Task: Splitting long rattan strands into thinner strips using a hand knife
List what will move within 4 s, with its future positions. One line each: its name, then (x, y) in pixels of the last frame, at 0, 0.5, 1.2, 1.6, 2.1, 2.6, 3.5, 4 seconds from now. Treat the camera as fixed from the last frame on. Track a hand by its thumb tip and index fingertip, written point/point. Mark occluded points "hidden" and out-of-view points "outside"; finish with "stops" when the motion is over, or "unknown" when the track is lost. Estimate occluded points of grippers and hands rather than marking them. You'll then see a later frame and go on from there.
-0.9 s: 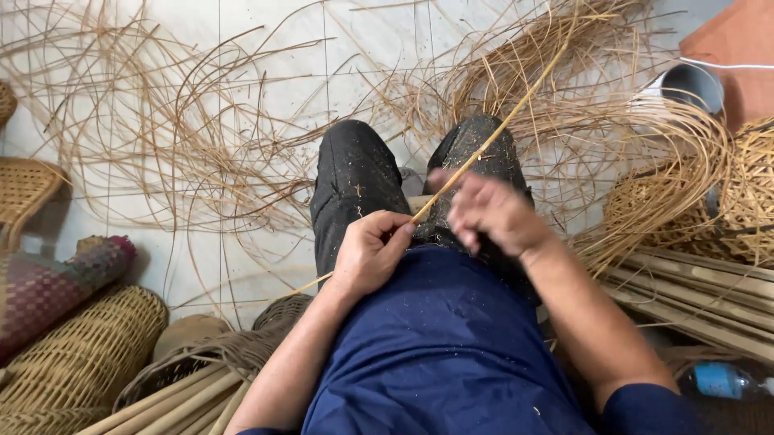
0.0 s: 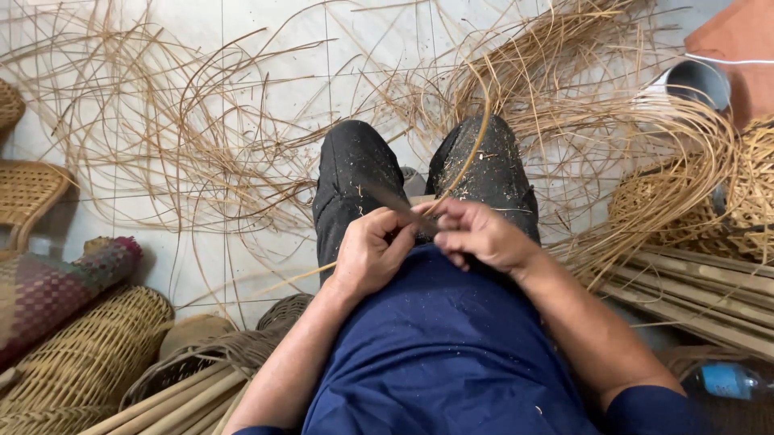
long thin rattan strand: (443, 196) (435, 195) (431, 189) (430, 186) (418, 196) (433, 195) stops
hand knife with dark blade: (414, 217) (411, 213) (412, 211) (407, 207) (504, 223) (417, 223) (464, 226) (476, 188)
left hand: (416, 227)/(418, 231) (427, 224)/(430, 227) (423, 223)/(426, 232) (418, 222)/(421, 231) (407, 223)/(419, 213) (418, 227)/(425, 232) (417, 230)/(419, 230) (412, 229)/(418, 234)
right hand: (439, 242)/(418, 212) (435, 235)/(421, 192) (433, 234)/(430, 198) (423, 230)/(417, 198) (478, 198)/(464, 170) (441, 244)/(417, 210) (459, 219)/(440, 182) (477, 191)/(466, 165)

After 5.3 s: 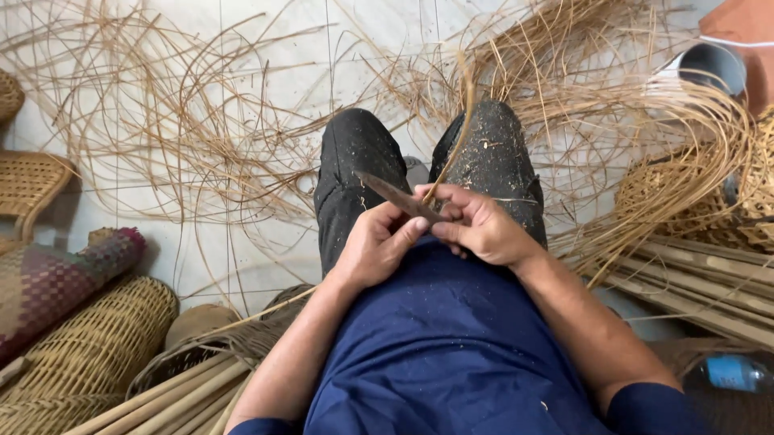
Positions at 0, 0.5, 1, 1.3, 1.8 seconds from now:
hand knife with dark blade: (414, 208) (410, 205) (415, 202) (512, 219) (432, 214)
left hand: (430, 221)/(431, 226) (427, 216)/(429, 219) (426, 223)/(424, 218) (404, 213)/(412, 200) (412, 219)/(420, 209)
right hand: (435, 229)/(421, 190) (431, 228)/(432, 192) (433, 225)/(426, 195) (508, 166)/(474, 172) (449, 231)/(427, 196)

